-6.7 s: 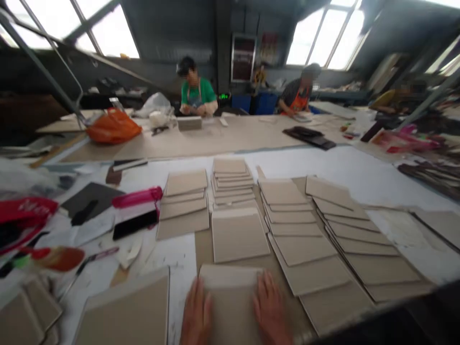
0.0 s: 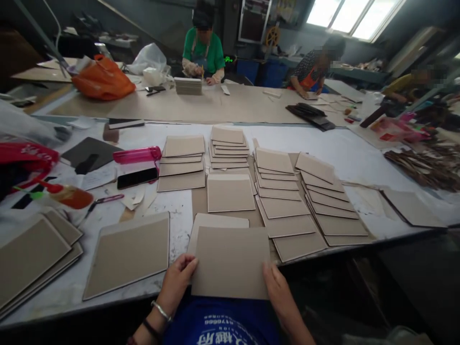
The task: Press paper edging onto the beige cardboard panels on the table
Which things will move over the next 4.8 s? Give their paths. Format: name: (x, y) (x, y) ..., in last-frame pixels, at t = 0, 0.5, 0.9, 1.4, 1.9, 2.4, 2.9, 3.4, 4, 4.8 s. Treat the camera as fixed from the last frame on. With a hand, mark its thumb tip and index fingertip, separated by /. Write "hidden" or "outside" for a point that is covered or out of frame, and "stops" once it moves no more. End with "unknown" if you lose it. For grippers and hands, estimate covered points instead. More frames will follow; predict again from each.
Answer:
beige cardboard sheet: (231, 262) (217, 252) (218, 250) stops
left hand: (200, 259)/(198, 264) (188, 247)/(187, 254) (189, 243)/(188, 249) (190, 244)/(188, 249) (191, 244)/(188, 250) (191, 244)/(189, 250) (190, 244)/(189, 250) (191, 244)/(189, 250) (191, 244)/(188, 250) (191, 245)/(192, 239)
right hand: (265, 264)/(256, 263) (244, 257)/(251, 267) (242, 255)/(247, 264) (243, 255)/(247, 264) (243, 256)/(246, 261) stops

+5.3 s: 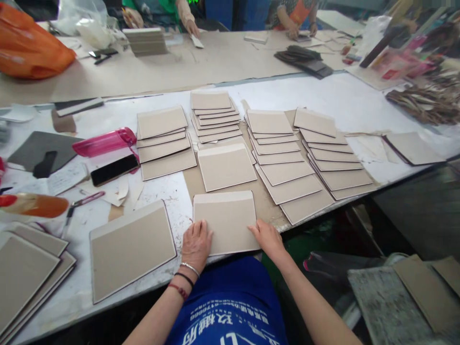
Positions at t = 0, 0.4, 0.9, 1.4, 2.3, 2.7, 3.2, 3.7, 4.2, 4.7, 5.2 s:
left hand: (208, 233)/(206, 222) (215, 237)/(205, 221) (215, 237)/(210, 223) (216, 238)/(210, 223) (214, 238)/(210, 222) (216, 238)/(211, 222) (211, 240)/(212, 223) (211, 240)/(211, 223) (220, 224)/(217, 209) (220, 225)/(217, 207) (193, 218)/(193, 212)
right hand: (251, 227)/(256, 231) (252, 227)/(256, 230) (251, 227)/(255, 228) (250, 227)/(254, 228) (251, 227)/(255, 229) (251, 227)/(255, 228) (250, 226)/(257, 228) (223, 227)/(227, 206) (224, 229)/(226, 207) (226, 227)/(225, 206) (252, 220)/(251, 211)

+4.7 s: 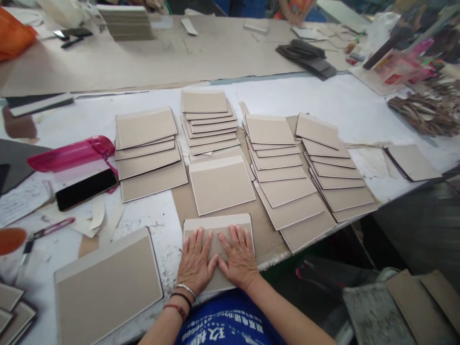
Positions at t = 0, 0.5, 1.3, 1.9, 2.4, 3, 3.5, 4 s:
beige cardboard sheet: (218, 256) (217, 260) (214, 273) (225, 259) (228, 259) (240, 228) (255, 213) (260, 210)
cream panel with dark edging: (218, 249) (217, 255) (214, 267) (225, 253) (226, 254) (238, 223) (254, 208) (257, 206)
left hand: (214, 255)/(211, 234) (182, 255)/(183, 243) (185, 272)/(188, 261) (196, 261)/(198, 251) (194, 258)/(198, 249) (214, 234)/(212, 225) (225, 219)/(223, 213) (235, 215)/(232, 209)
right hand: (220, 258)/(219, 235) (250, 254)/(248, 241) (250, 265)/(246, 260) (261, 239)/(258, 245) (261, 234)/(254, 236) (284, 210)/(271, 216) (303, 194)/(288, 201) (299, 189)/(293, 202)

